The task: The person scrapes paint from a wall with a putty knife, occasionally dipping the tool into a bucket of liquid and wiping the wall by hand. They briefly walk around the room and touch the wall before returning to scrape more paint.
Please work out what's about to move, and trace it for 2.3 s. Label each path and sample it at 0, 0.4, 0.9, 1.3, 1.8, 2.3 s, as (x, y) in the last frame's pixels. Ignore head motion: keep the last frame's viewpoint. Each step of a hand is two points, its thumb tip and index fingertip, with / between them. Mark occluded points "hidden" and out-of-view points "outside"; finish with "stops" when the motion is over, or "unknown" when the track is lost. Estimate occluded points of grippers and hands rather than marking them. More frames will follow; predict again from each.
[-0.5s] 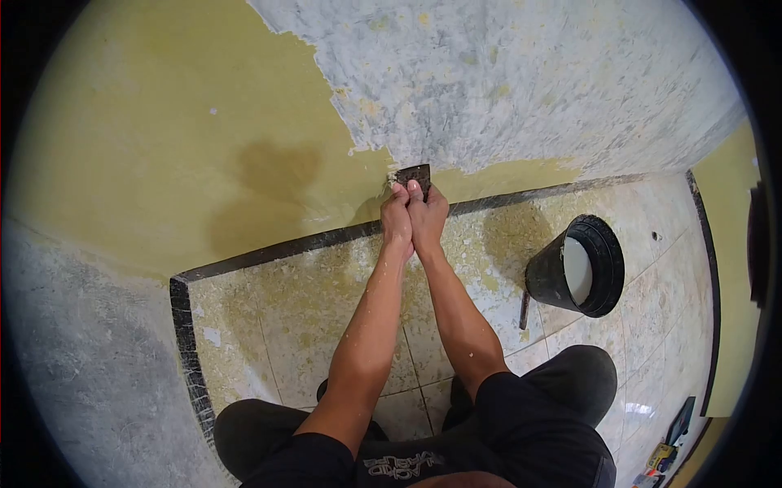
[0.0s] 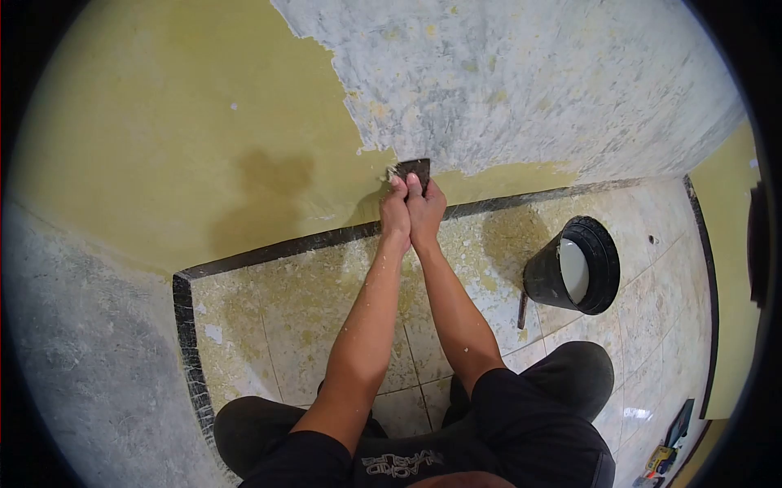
dark metal putty knife: (414, 173) (418, 179) (429, 187) (416, 169) (418, 171) (413, 175)
left hand: (395, 178)/(417, 182) (405, 187)/(420, 190) (414, 191)/(429, 195) (400, 177)/(419, 180) (403, 179)/(422, 183) (395, 175)/(414, 183)
right hand: (412, 178)/(409, 184) (419, 184)/(416, 193) (428, 190)/(425, 195) (416, 177)/(414, 183) (418, 178)/(418, 185) (411, 176)/(407, 183)

